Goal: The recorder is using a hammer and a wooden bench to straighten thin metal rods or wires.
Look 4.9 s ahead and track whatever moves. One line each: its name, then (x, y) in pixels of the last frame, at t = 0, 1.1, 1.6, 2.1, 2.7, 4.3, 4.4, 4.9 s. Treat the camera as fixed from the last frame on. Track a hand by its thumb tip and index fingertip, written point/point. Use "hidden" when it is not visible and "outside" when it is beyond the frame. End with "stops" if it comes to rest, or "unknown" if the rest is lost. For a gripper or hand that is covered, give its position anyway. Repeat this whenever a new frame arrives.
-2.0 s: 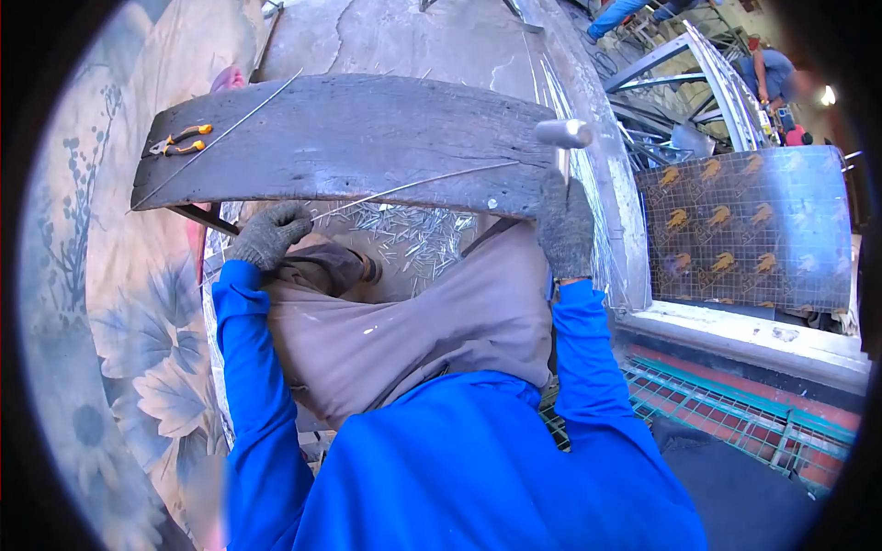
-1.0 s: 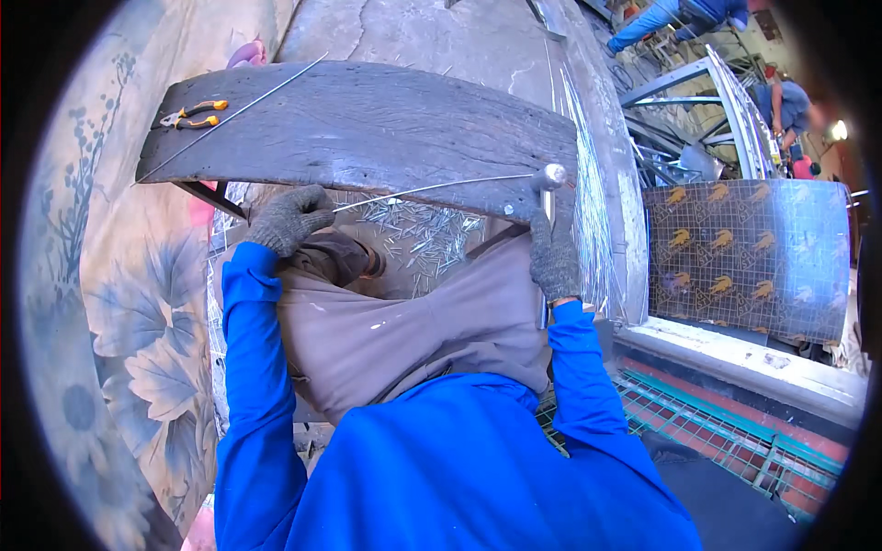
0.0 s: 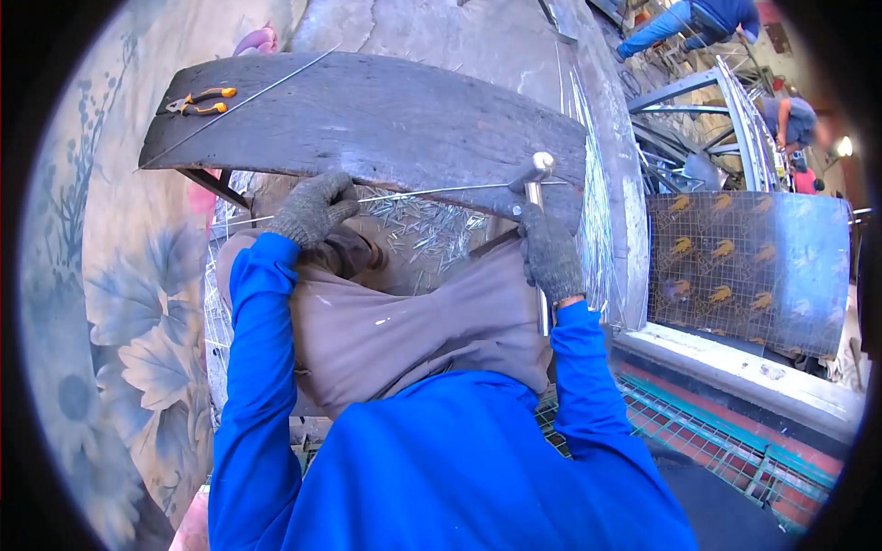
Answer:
steel hammer: (533, 197) (510, 196) (570, 190) (561, 182) (580, 179) (557, 188) (568, 178) (562, 183)
thin metal rod: (402, 194) (405, 190) (387, 184) (389, 184) (377, 183) (374, 190) stops
left hand: (353, 207)/(346, 201) (349, 206)/(343, 201) (328, 203)/(324, 201) (331, 202)/(329, 199) (328, 200)/(326, 203) (319, 207)/(322, 213) (317, 210)/(319, 214) (316, 207)/(322, 205)
right hand: (527, 244)/(526, 231) (506, 247)/(501, 209) (553, 219)/(558, 215) (543, 214)/(557, 186) (558, 207)/(571, 191) (553, 211)/(548, 220) (558, 200)/(555, 213) (561, 210)/(570, 194)

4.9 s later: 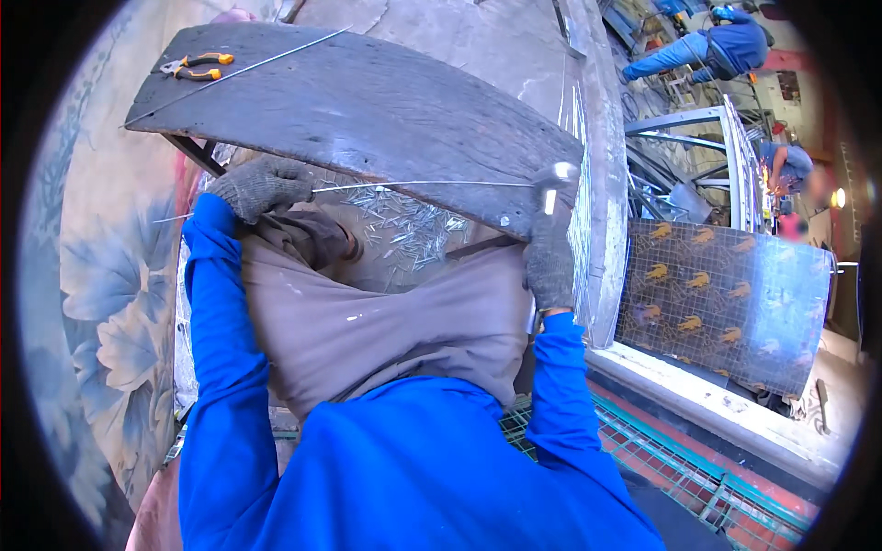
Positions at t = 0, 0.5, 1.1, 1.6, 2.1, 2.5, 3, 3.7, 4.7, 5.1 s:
steel hammer: (550, 201) (537, 222) (550, 206) (548, 218) (548, 200) (553, 199) (565, 195) (544, 209) (560, 197) (533, 214)
left hand: (296, 196)/(303, 194) (334, 201)/(329, 202) (328, 205)/(326, 211) (319, 199)/(314, 202) (324, 193)/(316, 196) (317, 195)/(309, 192) (317, 194)/(311, 189) (319, 195)/(310, 189) (322, 196)/(311, 188) (321, 203)/(309, 197)
right hand: (545, 228)/(556, 212) (532, 245)/(525, 258) (510, 255)/(520, 232) (522, 269)/(528, 243) (527, 234)/(533, 236) (539, 233)/(532, 235) (524, 250)/(533, 220) (528, 253)/(535, 224) (534, 252)/(538, 231) (525, 264)/(527, 233)

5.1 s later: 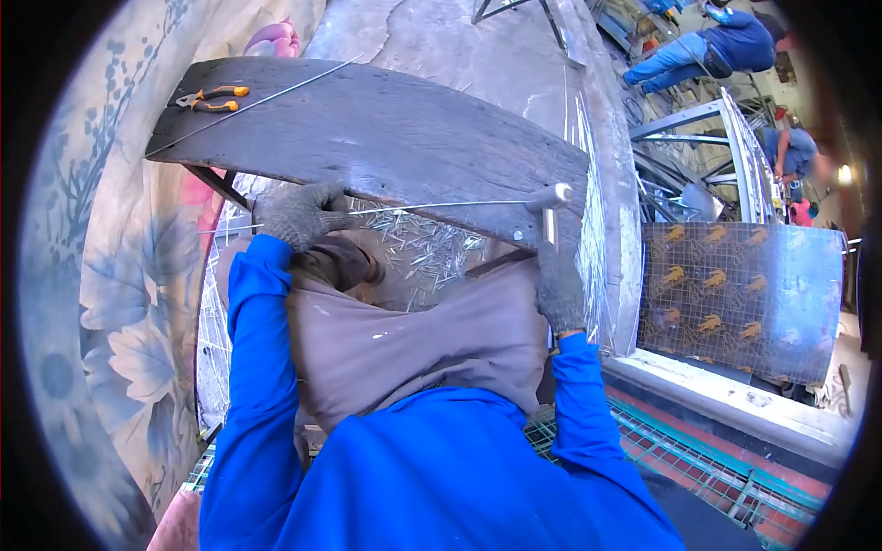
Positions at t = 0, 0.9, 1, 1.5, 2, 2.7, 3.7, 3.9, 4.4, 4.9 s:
steel hammer: (549, 226) (523, 225) (526, 219) (530, 227) (538, 224) (529, 220) (542, 218) (540, 205) (525, 223) (516, 219)
thin metal rod: (389, 209) (421, 203) (419, 203) (431, 204) (436, 205) (446, 207) (454, 208) (454, 210) (460, 209) (469, 206)
left hand: (346, 223)/(334, 217) (379, 214)/(366, 211) (372, 216)/(360, 212) (364, 217)/(366, 212) (378, 218)/(380, 211) (375, 222)/(373, 220) (383, 225)/(381, 227) (386, 231)/(384, 227) (386, 232)/(382, 231) (386, 239)/(388, 231)
right hand: (544, 275)/(544, 245) (518, 276)/(513, 241) (521, 276)/(515, 241) (516, 281)/(523, 248) (531, 280)/(533, 244) (520, 266)/(527, 249) (528, 270)/(538, 240) (528, 262)/(531, 231) (512, 258)/(527, 248) (511, 258)/(525, 233)

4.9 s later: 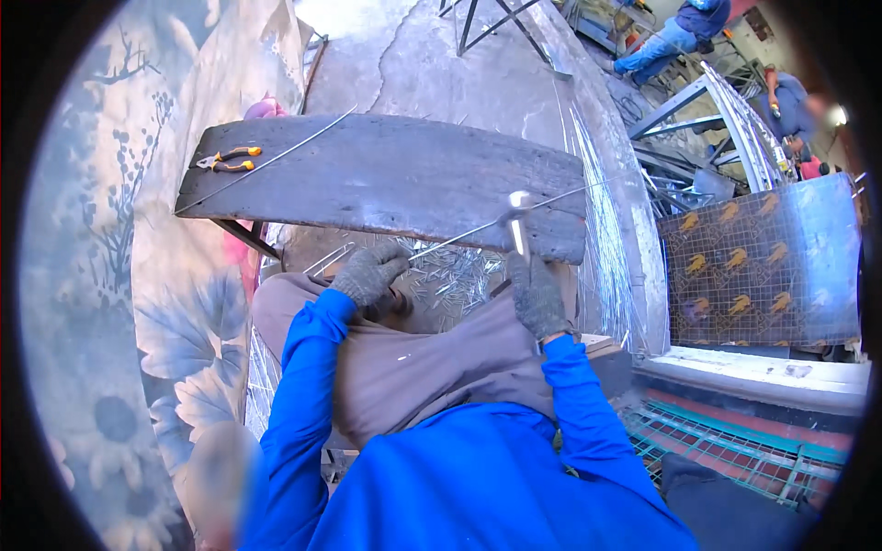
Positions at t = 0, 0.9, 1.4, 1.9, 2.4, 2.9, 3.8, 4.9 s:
steel hammer: (518, 234) (506, 224) (528, 247) (541, 251) stops
thin metal rod: (473, 230) (478, 224) (485, 207) (531, 225) (518, 222) (459, 197) (439, 199) (450, 228)
left hand: (402, 271)/(402, 263) (414, 290)/(426, 263) (425, 268)/(429, 270) (513, 268)/(547, 264) (492, 269)/(519, 263) (353, 268)/(354, 265) (308, 250)/(312, 253) (335, 256)/(332, 249)
right hand: (520, 272)/(529, 246) (496, 274)/(509, 263) (518, 279)/(520, 276) (532, 270)/(523, 280) (534, 269)/(520, 282) (535, 269)/(519, 282) (537, 268)/(521, 282) (537, 267)/(523, 275)

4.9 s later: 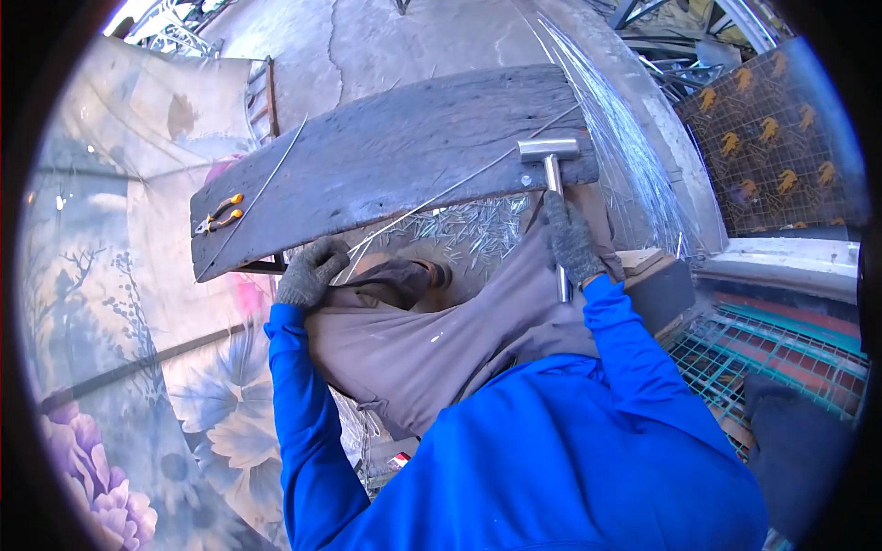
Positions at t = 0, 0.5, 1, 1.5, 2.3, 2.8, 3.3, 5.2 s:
steel hammer: (554, 178) (552, 178) (552, 176) (519, 134) (488, 143) (473, 189) (516, 132) (561, 118)
thin metal rod: (449, 189) (446, 177) (445, 170) (446, 171) (444, 175) (449, 176) (440, 180) (417, 195)
left hand: (346, 262)/(342, 255) (342, 254)/(345, 254) (343, 258)/(350, 256) (344, 259)/(349, 254) (343, 260)/(349, 254) (347, 256)/(353, 255) (340, 268)/(346, 265) (304, 287)/(307, 278)
right hand: (552, 199)/(542, 211) (552, 198)/(542, 215) (557, 185)/(539, 213) (518, 169)/(533, 161) (491, 187)/(502, 160) (479, 221)/(493, 200) (519, 172)/(521, 158) (554, 166)/(556, 153)

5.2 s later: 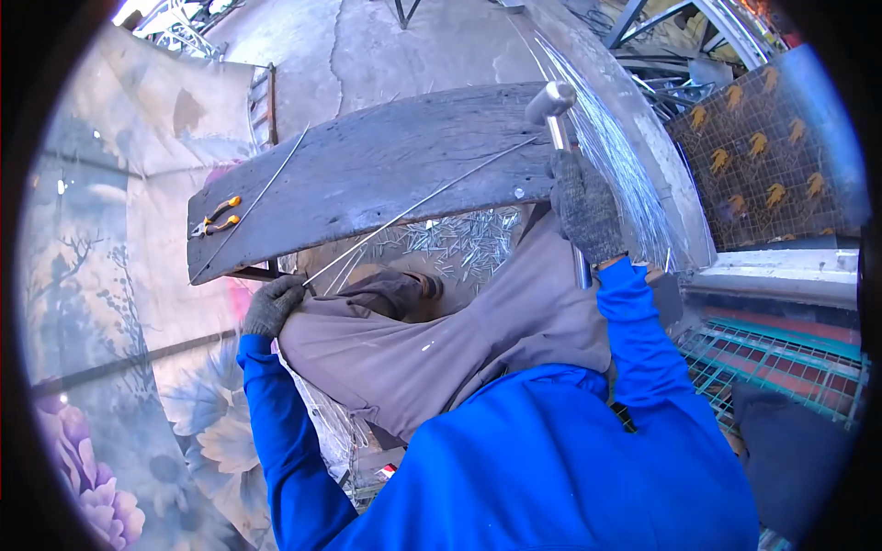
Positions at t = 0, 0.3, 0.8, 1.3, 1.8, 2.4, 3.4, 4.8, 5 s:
steel hammer: (558, 135) (535, 150) (551, 174) (517, 167) (551, 161) (538, 147) (556, 160) (561, 163) (546, 163)
thin metal rod: (415, 207) (412, 210) (415, 210) (415, 210) (413, 206) (412, 207) (408, 202) (444, 201) (454, 198)
left hand: (300, 293)/(303, 284) (296, 295)/(299, 286) (298, 293)/(300, 285) (300, 290)/(300, 285) (297, 291)/(300, 283) (300, 292)/(302, 284) (302, 293)/(302, 287) (361, 255)/(358, 251) (362, 259)/(359, 255)
right hand: (551, 181)/(553, 169) (543, 195)/(540, 167) (557, 229)/(551, 192) (530, 192)/(537, 192) (552, 193)/(557, 197) (546, 170)/(552, 178) (563, 223)/(560, 185) (573, 217)/(564, 182) (565, 221)/(555, 187)

